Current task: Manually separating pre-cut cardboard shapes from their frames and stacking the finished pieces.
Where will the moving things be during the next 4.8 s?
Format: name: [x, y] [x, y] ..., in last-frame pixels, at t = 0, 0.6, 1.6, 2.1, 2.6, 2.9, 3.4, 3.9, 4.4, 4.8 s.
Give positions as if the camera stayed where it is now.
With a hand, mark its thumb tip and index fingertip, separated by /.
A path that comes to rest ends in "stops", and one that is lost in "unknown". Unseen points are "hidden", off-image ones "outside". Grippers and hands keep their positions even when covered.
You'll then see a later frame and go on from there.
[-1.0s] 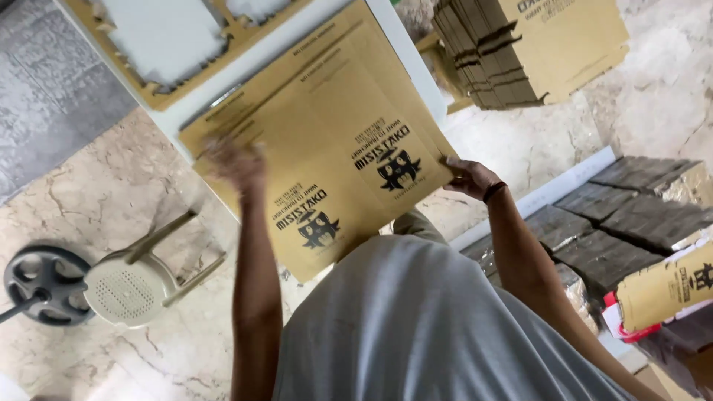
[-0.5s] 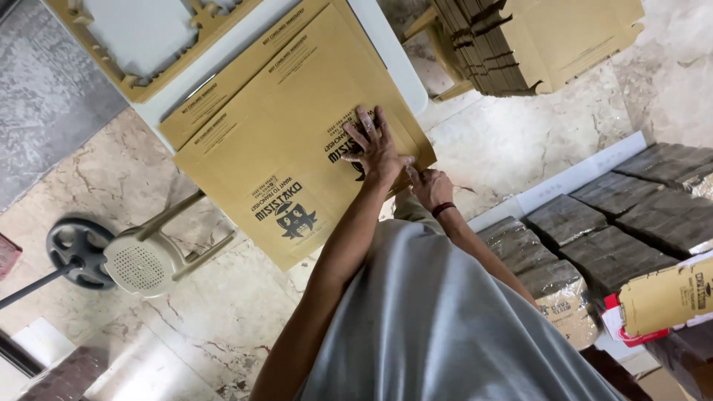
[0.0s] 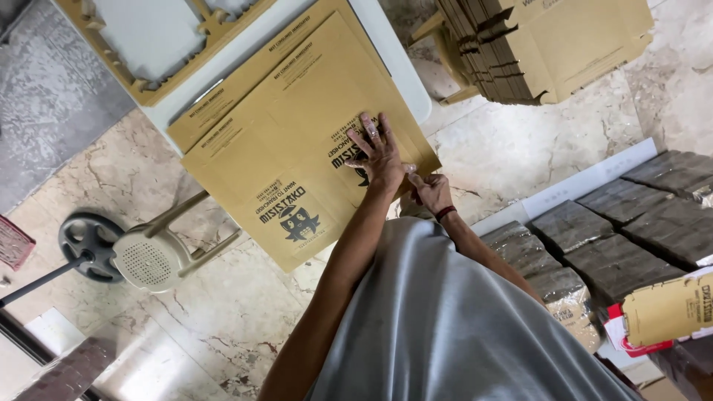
printed pre-cut cardboard sheet: [311, 145] [309, 151] [307, 144] [304, 152] [297, 156] [290, 150] [295, 148] [287, 141] [294, 160] [286, 157]
left hand: [407, 166]/[380, 115] [406, 167]/[379, 116] [398, 159]/[378, 115] [376, 152]/[367, 96] [383, 94]/[329, 68] [380, 111]/[337, 73] [382, 118]/[336, 78] [377, 122]/[341, 79] [355, 116]/[359, 85] [354, 108]/[358, 79]
right hand: [403, 174]/[413, 193] [406, 175]/[408, 184] [422, 157]/[427, 161] [387, 144]/[403, 158] [385, 120]/[388, 135] [372, 117]/[386, 140] [385, 107]/[382, 123] [400, 103]/[395, 111] [369, 97]/[386, 105] [357, 75]/[371, 89]

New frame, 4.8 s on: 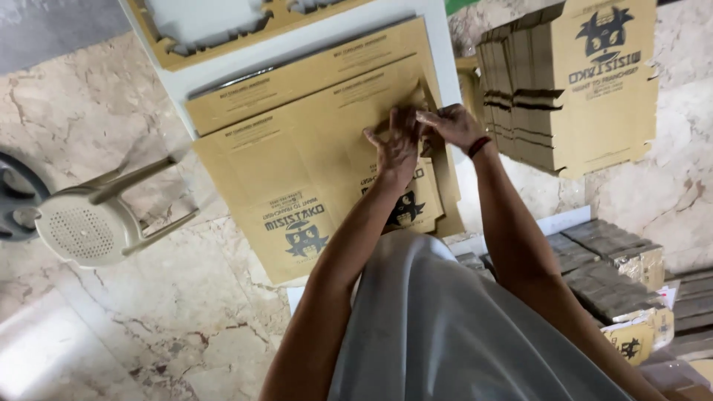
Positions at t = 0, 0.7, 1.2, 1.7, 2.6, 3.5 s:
left hand: [406, 144]/[420, 118] [409, 88]/[410, 77] [424, 93]/[412, 75] [394, 96]/[413, 79] [385, 96]/[401, 55] [394, 102]/[382, 48]
right hand: [421, 115]/[429, 130] [419, 84]/[428, 103] [421, 91]/[420, 100] [414, 75]/[416, 100] [405, 77]/[408, 91] [426, 53]/[419, 76]

